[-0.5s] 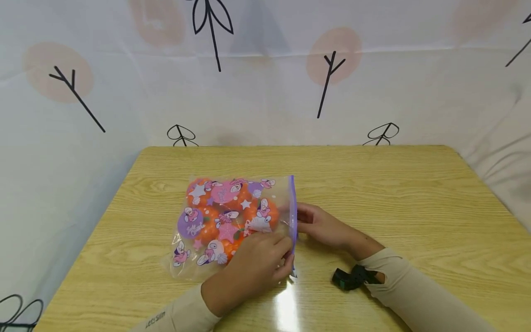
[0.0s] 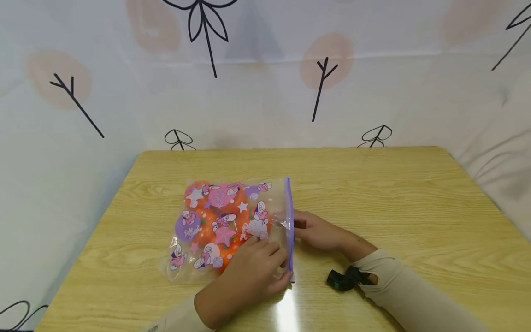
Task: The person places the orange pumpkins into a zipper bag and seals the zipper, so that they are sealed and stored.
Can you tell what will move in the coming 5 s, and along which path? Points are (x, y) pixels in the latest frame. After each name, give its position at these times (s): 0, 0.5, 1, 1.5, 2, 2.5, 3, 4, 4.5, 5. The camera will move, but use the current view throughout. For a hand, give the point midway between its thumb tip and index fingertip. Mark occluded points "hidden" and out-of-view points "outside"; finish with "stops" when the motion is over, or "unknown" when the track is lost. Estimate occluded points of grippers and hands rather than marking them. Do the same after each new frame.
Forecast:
left hand: (295, 269) (291, 273) (284, 257) (280, 253) (283, 252) (286, 255) (289, 253) (286, 250) stops
right hand: (285, 223) (287, 222) (307, 230) (295, 265) (290, 258) (290, 258) (291, 254) stops

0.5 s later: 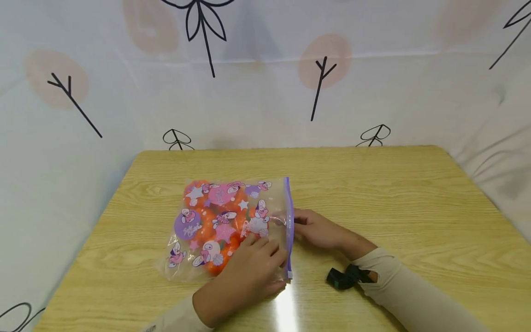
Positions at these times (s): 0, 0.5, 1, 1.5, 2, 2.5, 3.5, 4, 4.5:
left hand: (292, 271) (285, 254) (281, 251) (284, 249) (288, 252) (290, 251) (287, 247) stops
right hand: (287, 220) (308, 229) (295, 263) (290, 255) (291, 255) (292, 252) stops

